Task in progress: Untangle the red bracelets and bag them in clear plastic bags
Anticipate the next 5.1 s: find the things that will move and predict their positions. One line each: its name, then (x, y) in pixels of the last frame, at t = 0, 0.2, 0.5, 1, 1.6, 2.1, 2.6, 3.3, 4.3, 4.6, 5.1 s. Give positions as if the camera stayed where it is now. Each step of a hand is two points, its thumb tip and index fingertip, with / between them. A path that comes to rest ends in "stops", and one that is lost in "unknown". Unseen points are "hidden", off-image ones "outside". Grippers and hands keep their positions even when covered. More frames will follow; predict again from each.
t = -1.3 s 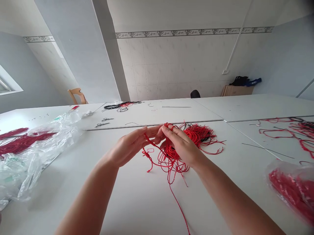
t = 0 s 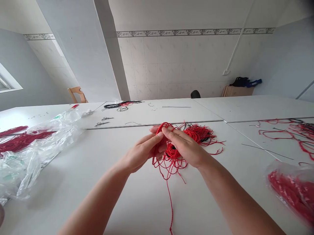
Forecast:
bunch of red cord bracelets: (164, 149) (167, 150) (168, 152) (107, 152) (132, 143) (126, 147) stops
left hand: (165, 132)/(163, 148) (167, 137)/(165, 153) (169, 137)/(168, 154) (97, 105)/(88, 108) (116, 111)/(113, 112) (112, 109)/(109, 111) (114, 110)/(111, 112) stops
right hand: (164, 126)/(151, 132) (170, 119)/(162, 131) (166, 124)/(158, 137) (196, 113)/(189, 120) (170, 148)/(172, 143) (189, 135)/(189, 131) (179, 145)/(177, 146) (188, 121)/(188, 124) (183, 141)/(182, 144) (181, 145)/(180, 148) (187, 122)/(190, 127)

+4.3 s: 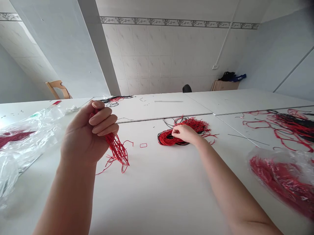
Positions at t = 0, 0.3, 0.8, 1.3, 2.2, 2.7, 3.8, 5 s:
bunch of red cord bracelets: (115, 146) (115, 146) (115, 146) (114, 146) (137, 150) (138, 148) (124, 144) (103, 148)
red cord bracelet: hidden hidden (178, 125) (185, 108) (169, 139) (168, 143) (149, 111) hidden
left hand: (99, 106)/(94, 108) (99, 106)/(92, 108) (100, 106)/(95, 108) (100, 105)/(93, 108) (149, 121)/(149, 134) (156, 125)/(153, 133) (116, 108)/(112, 113) (71, 99)/(81, 91)
right hand: (174, 135)/(174, 138) (173, 139)/(172, 142) (178, 116)/(181, 121) (200, 100)/(197, 106) (167, 130)/(156, 127) (162, 133)/(155, 132) (191, 116)/(191, 119) (184, 132)/(178, 128)

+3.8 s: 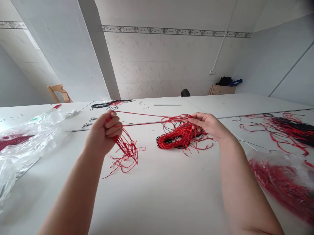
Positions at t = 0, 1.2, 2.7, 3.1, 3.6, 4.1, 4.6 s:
bunch of red cord bracelets: (124, 147) (104, 150) (105, 152) (108, 154) (107, 157) (106, 158) (111, 155)
red cord bracelet: hidden hidden (194, 129) (180, 141) (188, 99) (197, 112) (181, 138)
left hand: (116, 113)/(112, 117) (74, 104)/(84, 97) (88, 107)/(85, 107) (94, 109)/(95, 110) (97, 110)/(95, 112) (98, 109)/(96, 112) (112, 114)/(110, 116)
right hand: (188, 120)/(188, 123) (183, 136)/(176, 131) (213, 100)/(200, 106) (192, 101)/(190, 103) (187, 87)/(184, 89) (188, 75)/(182, 77) (167, 96)/(168, 99)

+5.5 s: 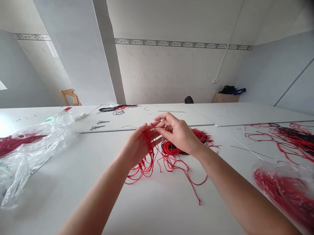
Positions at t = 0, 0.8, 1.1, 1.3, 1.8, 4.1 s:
bunch of red cord bracelets: (146, 155) (144, 158) (137, 155) (127, 150) (123, 151) (106, 146)
red cord bracelet: (169, 157) (160, 155) (157, 148) (151, 139) (146, 145) hidden
left hand: (149, 123)/(156, 127) (143, 123)/(149, 124) (132, 119)/(136, 118) (113, 113)/(114, 110) (110, 112)/(110, 108) (80, 107)/(80, 102)
right hand: (156, 129)/(155, 123) (168, 160)/(166, 160) (168, 163)/(171, 167) (170, 154)/(174, 160) (176, 145)/(169, 142) (188, 182)/(187, 182)

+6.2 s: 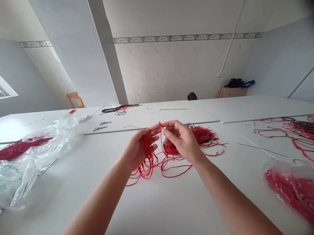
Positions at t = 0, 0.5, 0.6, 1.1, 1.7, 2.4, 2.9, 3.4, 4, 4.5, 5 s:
bunch of red cord bracelets: (147, 155) (149, 155) (149, 155) (149, 155) (149, 156) (148, 156) (148, 156) (147, 158) (129, 156) (131, 155) (137, 157)
red cord bracelet: (175, 170) (175, 170) (175, 170) (175, 170) (175, 170) (175, 170) (175, 170) (175, 170) (170, 170) (170, 169) (180, 132)
left hand: (150, 130)/(156, 126) (151, 127)/(161, 126) (151, 127)/(161, 125) (149, 126)/(160, 123) (149, 125)/(161, 123) (147, 125)/(160, 123) (148, 125)/(161, 124) (148, 125)/(157, 126) (120, 117)/(122, 111) (122, 117)/(122, 115) (131, 120)/(133, 121)
right hand: (162, 129)/(160, 127) (153, 140)/(152, 142) (152, 141)/(151, 143) (152, 143)/(154, 149) (150, 144)/(151, 148) (152, 143)/(150, 147) (149, 146)/(148, 146) (152, 143)/(151, 144) (171, 166)/(170, 168) (169, 167)/(168, 171) (191, 120)/(190, 124)

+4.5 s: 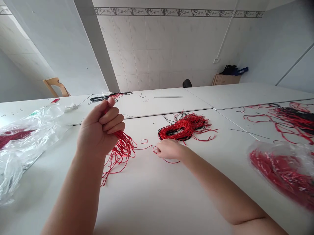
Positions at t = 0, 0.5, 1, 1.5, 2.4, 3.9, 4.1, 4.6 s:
bunch of red cord bracelets: (122, 145) (128, 147) (140, 147) (143, 153) (140, 147) (125, 147) stops
red cord bracelet: (164, 155) (174, 117) (185, 111) (182, 106) (146, 132) hidden hidden hidden
left hand: (108, 103)/(107, 99) (119, 107)/(121, 108) (151, 119)/(157, 123) (152, 121)/(158, 131) (143, 112)/(151, 113) (115, 107)/(118, 99) (116, 107)/(117, 101) (116, 108)/(117, 103)
right hand: (163, 154)/(162, 157) (186, 105)/(185, 109) (208, 90)/(206, 103) (207, 89)/(200, 85) (148, 128)/(148, 131) (173, 136)/(172, 139) (171, 140)/(169, 141) (188, 106)/(190, 108)

